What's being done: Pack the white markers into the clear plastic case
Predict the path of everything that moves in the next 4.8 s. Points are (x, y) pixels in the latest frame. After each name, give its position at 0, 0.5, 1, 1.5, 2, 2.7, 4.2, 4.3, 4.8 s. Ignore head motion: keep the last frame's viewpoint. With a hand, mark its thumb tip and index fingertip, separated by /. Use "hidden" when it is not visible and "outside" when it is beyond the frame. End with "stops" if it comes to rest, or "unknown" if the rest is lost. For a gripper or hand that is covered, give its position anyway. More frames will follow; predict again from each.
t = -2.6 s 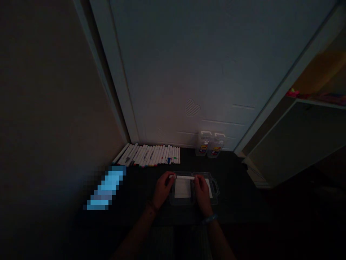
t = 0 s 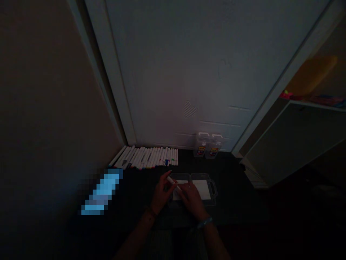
white marker: (175, 184) (179, 185) (181, 185) (179, 179) (176, 183) (177, 181) (181, 181) stops
left hand: (175, 184)/(170, 173) (180, 189)/(181, 184) (183, 191)/(183, 185) (181, 188)/(176, 171) (173, 180)/(171, 176) (172, 178)/(170, 179) (172, 182)/(174, 180) stops
right hand: (179, 191)/(175, 188) (179, 192)/(177, 187) (181, 192)/(177, 188) (183, 188)/(180, 192) (183, 186)/(178, 187) (187, 183)/(184, 180) (195, 183)/(191, 179) stops

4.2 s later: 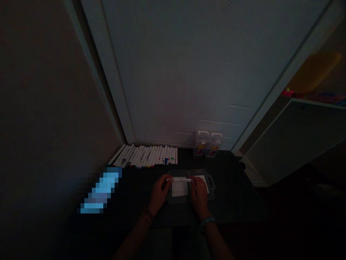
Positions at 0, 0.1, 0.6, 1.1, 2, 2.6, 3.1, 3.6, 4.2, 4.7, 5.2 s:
left hand: (171, 180)/(173, 179) (171, 181)/(173, 179) (170, 180)/(172, 179) (173, 180)/(176, 181) (176, 184)/(179, 179) (177, 185)/(177, 183) (172, 183)/(173, 188) stops
right hand: (193, 182)/(190, 178) (193, 182)/(190, 179) (193, 182)/(189, 179) (190, 187)/(188, 183) (195, 183)/(194, 182) (198, 183)/(194, 190) stops

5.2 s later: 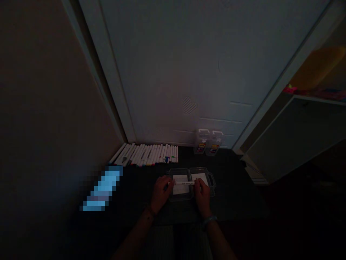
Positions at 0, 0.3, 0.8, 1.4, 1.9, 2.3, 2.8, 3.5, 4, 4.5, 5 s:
white marker: (184, 183) (184, 184) (181, 182) (174, 185) (180, 179) (173, 182) stops
left hand: (173, 182)/(174, 183) (173, 182)/(174, 182) (168, 178)/(169, 185) (165, 175)/(166, 184) (167, 175)/(170, 173) (168, 179)/(172, 172) (167, 179)/(172, 173) (167, 180)/(174, 174) (168, 180)/(174, 173) stops
right hand: (196, 181)/(195, 188) (196, 181)/(195, 189) (193, 184)/(191, 182) (183, 195)/(179, 188) (187, 189)/(183, 182) (176, 195)/(171, 189) (171, 200)/(169, 190) (170, 202)/(170, 191) (172, 200)/(170, 191) stops

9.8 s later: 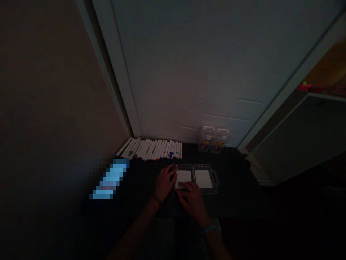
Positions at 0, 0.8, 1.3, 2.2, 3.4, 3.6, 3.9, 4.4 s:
left hand: (176, 174)/(179, 168) (176, 174)/(179, 167) (175, 175)/(179, 168) (174, 175)/(178, 170) (178, 176)/(178, 167) (181, 181)/(183, 169) stops
right hand: (181, 194)/(175, 190) (180, 194)/(175, 192) (180, 194)/(176, 194) (180, 194)/(176, 194) (188, 187)/(189, 176) (188, 188)/(188, 177) (188, 187)/(188, 178) (183, 154)/(183, 153)

